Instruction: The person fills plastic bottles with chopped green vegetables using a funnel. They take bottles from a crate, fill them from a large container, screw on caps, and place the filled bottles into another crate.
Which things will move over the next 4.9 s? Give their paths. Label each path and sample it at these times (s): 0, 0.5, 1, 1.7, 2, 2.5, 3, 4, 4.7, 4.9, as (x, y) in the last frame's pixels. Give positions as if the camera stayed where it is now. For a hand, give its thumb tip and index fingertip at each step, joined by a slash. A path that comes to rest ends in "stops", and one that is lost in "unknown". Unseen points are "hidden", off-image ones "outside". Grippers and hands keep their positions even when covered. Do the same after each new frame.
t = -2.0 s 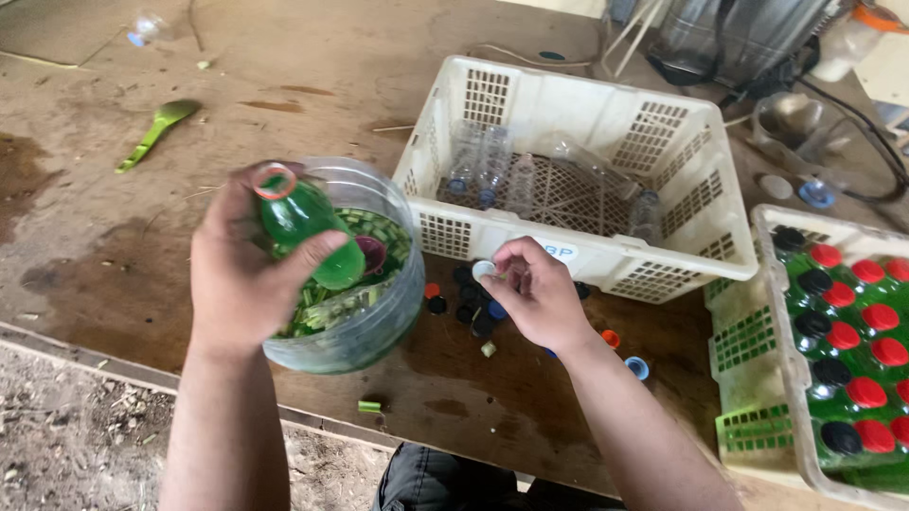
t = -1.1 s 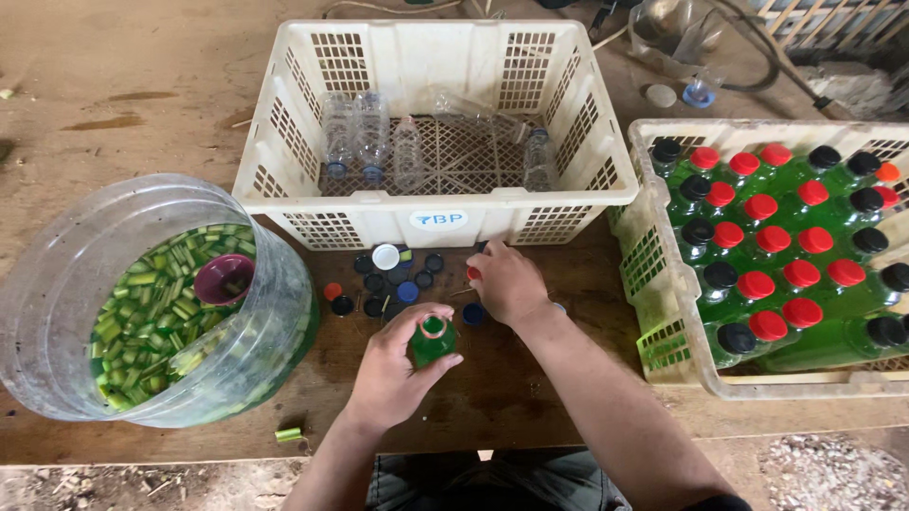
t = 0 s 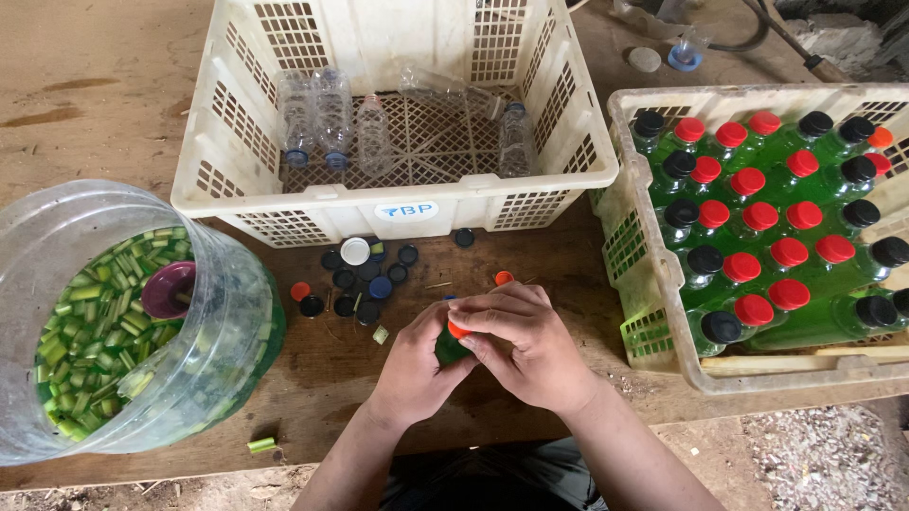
bottle of green liquid: (452, 345) (457, 377) (461, 378) (458, 371) (472, 373) (671, 387) outside (836, 219) (861, 226) (861, 226)
orange bottle cap: (459, 326) (463, 366) (466, 360) (465, 351) (470, 361) (678, 382) outside (830, 199) (860, 208) (860, 208)
left hand: (481, 356)/(473, 309) (481, 378)/(481, 337) (485, 385)/(481, 338) (480, 382)/(480, 329) (487, 386)/(478, 327) (612, 413)/(605, 326) outside (811, 182)/(841, 131) (700, 246)/(725, 174) (507, 218)/(501, 151)
right hand: (466, 345)/(455, 323) (475, 379)/(448, 354) (468, 374)/(461, 344) (447, 358)/(482, 353) (451, 385)/(482, 348) (629, 407)/(656, 349) outside (807, 208)/(804, 196) outside outside

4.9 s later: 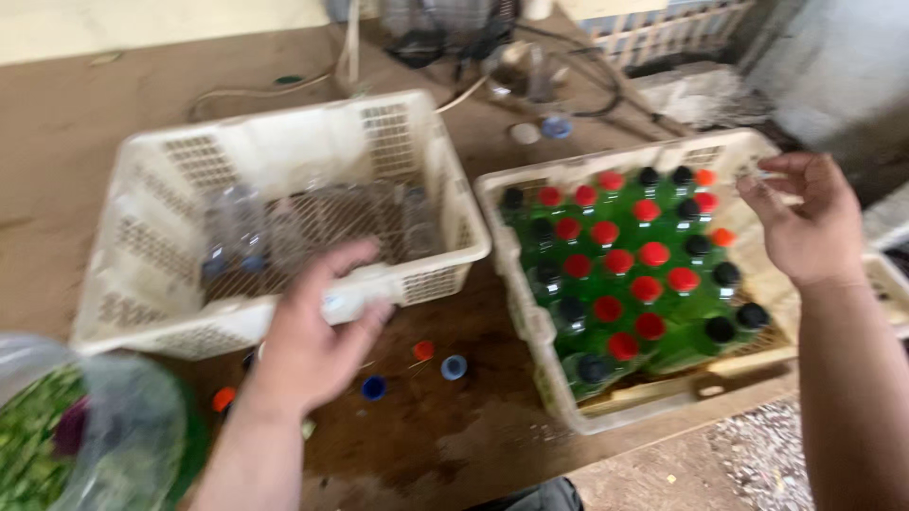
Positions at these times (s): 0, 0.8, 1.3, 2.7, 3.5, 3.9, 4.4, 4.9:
clear bottle with orange neck ring: (288, 237) (275, 225) (270, 224) outside outside outside outside outside
maroon funnel: (68, 426) (68, 426) (68, 426) (68, 426) (13, 406) outside outside outside
left hand: (383, 306)/(367, 251) (251, 239)/(236, 232) (250, 224)/(234, 234) outside outside outside outside outside
right hand: (742, 186)/(767, 175) (285, 238)/(285, 214) (286, 250)/(287, 239) (127, 494)/(79, 488) (22, 459)/(38, 410) outside outside (46, 416)/(30, 406)

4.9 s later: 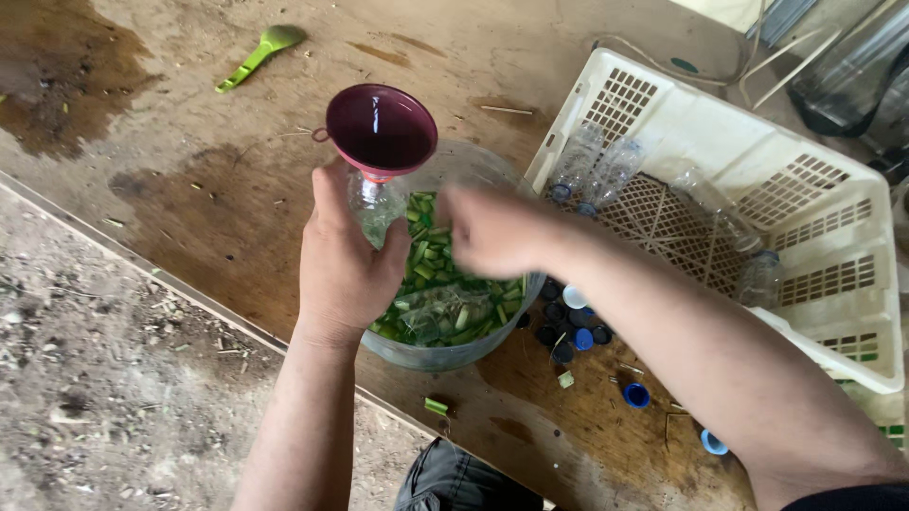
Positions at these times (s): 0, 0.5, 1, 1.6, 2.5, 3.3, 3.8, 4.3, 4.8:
clear bottle with orange neck ring: (375, 213) (375, 213) (368, 209) (357, 216) (410, 234) (407, 233) (410, 239) stops
maroon funnel: (381, 132) (388, 134) (372, 129) (326, 130) (419, 161) (425, 160) (409, 168) stops
clear plastic scoop cup: (446, 308) (440, 303) (441, 297) (451, 236) (496, 127) (495, 116) (487, 111) stops
left hand: (395, 221)/(355, 150) (393, 225)/(346, 154) (390, 221)/(342, 150) (381, 218)/(331, 166) (418, 251)/(404, 157) (434, 242)/(416, 175) (429, 242)/(403, 170) (425, 239)/(403, 175) (422, 240)/(398, 164)
right hand: (461, 243)/(443, 224) (452, 328)/(443, 274) (479, 316)/(424, 277) (468, 286)/(447, 190) (490, 186)/(527, 80) (498, 176)/(532, 65) (492, 173)/(520, 60) stops

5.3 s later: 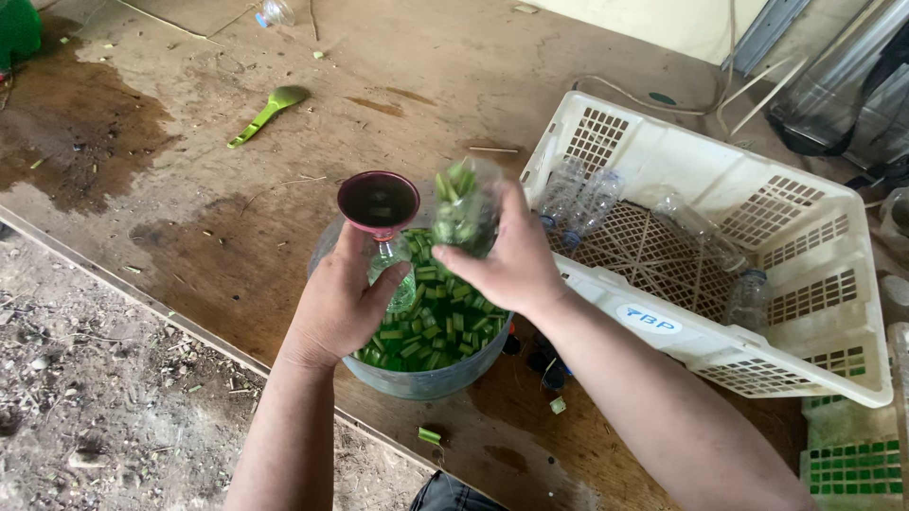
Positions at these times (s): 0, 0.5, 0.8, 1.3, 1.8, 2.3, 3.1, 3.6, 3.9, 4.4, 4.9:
clear plastic scoop cup: (466, 210) (456, 218) (452, 219) (453, 215) (454, 215) (452, 217) (450, 218) (448, 222) stops

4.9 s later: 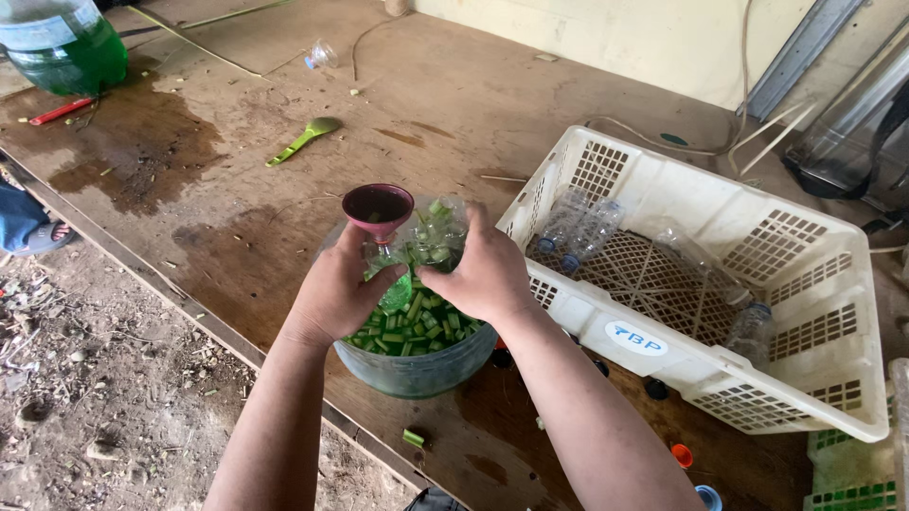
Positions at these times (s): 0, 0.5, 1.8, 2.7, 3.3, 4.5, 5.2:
clear plastic scoop cup: (439, 234) (441, 238) (443, 233) (438, 233) (439, 237) (442, 235) (475, 201)
left hand: (402, 269)/(378, 219) (403, 271)/(380, 219) (402, 271)/(381, 214) (400, 270)/(378, 220) (401, 271)/(379, 219) (403, 278)/(383, 223) (404, 278)/(390, 236)
right hand: (423, 270)/(468, 205) (421, 270)/(468, 210) (423, 266)/(471, 212) (420, 271)/(467, 209) (420, 272)/(467, 209) (422, 270)/(470, 214) (444, 236)/(490, 178)

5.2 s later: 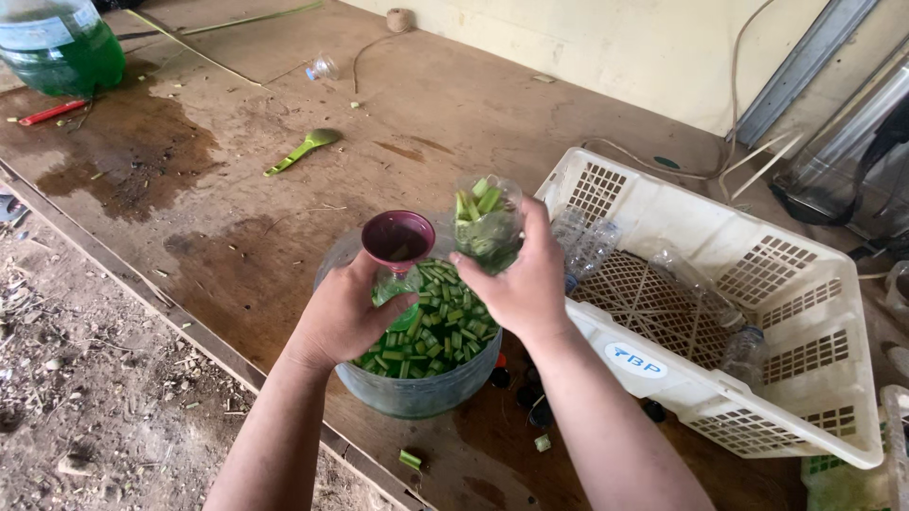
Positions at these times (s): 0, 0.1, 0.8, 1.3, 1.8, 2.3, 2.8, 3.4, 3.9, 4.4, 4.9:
clear plastic scoop cup: (487, 223) (487, 219) (458, 218) (458, 213) (456, 214) (450, 210) (475, 237) (466, 243) (463, 242) (463, 243) (462, 251)
right hand: (456, 257)/(502, 201) (460, 251)/(507, 191) (460, 248)/(470, 184) (465, 244)/(471, 177) (464, 242)/(469, 177) (461, 240)/(466, 175) (442, 267)/(483, 220) (435, 272)/(488, 220) (433, 275)/(490, 223) (433, 278)/(490, 226) (433, 283)/(492, 230)

